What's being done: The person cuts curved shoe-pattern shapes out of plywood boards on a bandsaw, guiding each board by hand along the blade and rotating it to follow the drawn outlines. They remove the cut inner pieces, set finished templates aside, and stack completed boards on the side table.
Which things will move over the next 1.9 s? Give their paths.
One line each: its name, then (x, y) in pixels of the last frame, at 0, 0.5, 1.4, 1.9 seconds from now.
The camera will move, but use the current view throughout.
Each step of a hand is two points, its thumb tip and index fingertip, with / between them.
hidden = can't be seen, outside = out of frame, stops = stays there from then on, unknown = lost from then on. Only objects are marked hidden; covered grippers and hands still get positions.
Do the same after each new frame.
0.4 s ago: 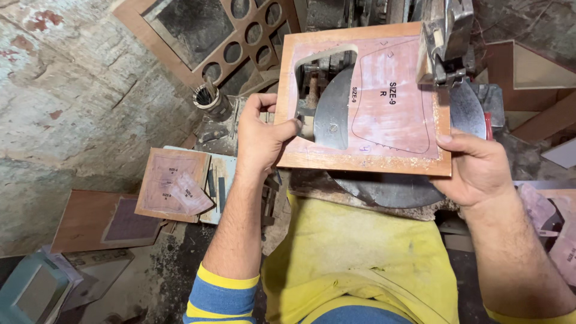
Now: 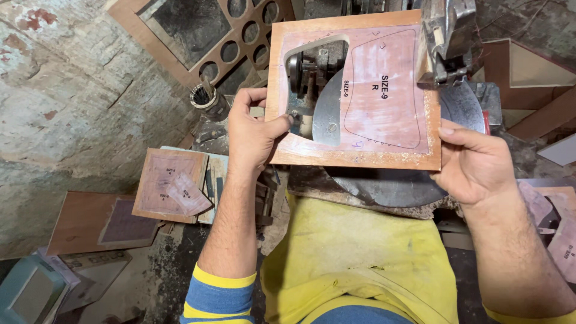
plywood board with pink SIZE-9 pattern and cutout: (355, 95) (351, 105) (348, 114) (349, 114)
metal saw arm head with clamp lever: (452, 43) (452, 43) (456, 52) (454, 74)
left hand: (289, 118)/(271, 93) (292, 127)/(276, 103) (422, 130)/(417, 99) (421, 130)/(418, 93)
right hand: (448, 130)/(415, 111) (425, 136)/(408, 129) (454, 21)/(457, 30) (450, 134)/(444, 126)

